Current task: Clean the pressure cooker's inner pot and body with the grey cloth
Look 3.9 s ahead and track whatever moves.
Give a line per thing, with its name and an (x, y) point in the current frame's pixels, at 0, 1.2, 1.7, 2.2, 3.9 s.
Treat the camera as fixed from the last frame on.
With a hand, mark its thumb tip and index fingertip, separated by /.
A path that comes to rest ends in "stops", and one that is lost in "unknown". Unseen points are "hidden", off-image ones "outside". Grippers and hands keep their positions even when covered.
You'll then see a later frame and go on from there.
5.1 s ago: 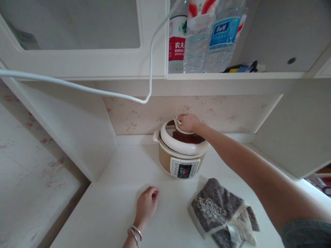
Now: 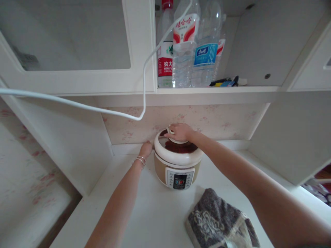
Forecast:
grey patterned cloth: (220, 223) (225, 216) (164, 131) (195, 156) (211, 152)
left hand: (149, 141)/(152, 146) (218, 233)/(221, 211) (153, 143)/(152, 127) (189, 172)/(199, 160) (210, 152)/(215, 155)
right hand: (166, 134)/(171, 132) (254, 205)/(247, 208) (245, 205)/(240, 210) (240, 202)/(236, 207) (233, 203)/(231, 208)

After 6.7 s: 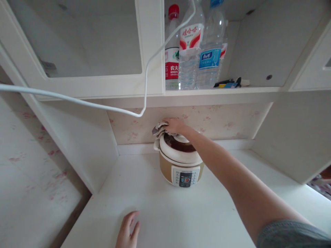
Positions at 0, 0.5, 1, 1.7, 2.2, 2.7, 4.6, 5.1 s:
gold and white pressure cooker body: (181, 170) (181, 170) (181, 170) (181, 170) (181, 170) (181, 170) (224, 167) (240, 167)
brown and white pressure cooker lid: (180, 145) (180, 145) (180, 145) (180, 145) (180, 145) (180, 145) (228, 141) (243, 140)
grey patterned cloth: (161, 129) (195, 128) (181, 144) (191, 125) (206, 151) hidden (267, 208) (267, 208)
left hand: (137, 221)/(137, 214) (137, 222)/(139, 219) (145, 221)/(145, 220) (147, 225)/(149, 226) (148, 225)/(149, 224) (148, 226)/(149, 223) (211, 165)/(199, 158) (222, 160)/(211, 155)
right hand: (165, 127)/(163, 122) (195, 125)/(190, 122) (183, 156)/(177, 147) (195, 122)/(192, 122) (221, 150)/(213, 144) unknown

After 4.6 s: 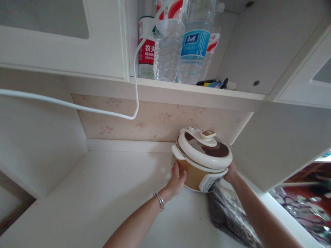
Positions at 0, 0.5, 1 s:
gold and white pressure cooker body: (199, 174) (214, 174) (210, 172)
brown and white pressure cooker lid: (206, 147) (220, 147) (219, 148)
left hand: (184, 172)/(176, 162) (197, 167)/(188, 159) (160, 205)/(160, 209)
right hand: (223, 153)/(215, 151) (237, 160)/(232, 159) (237, 208)/(237, 212)

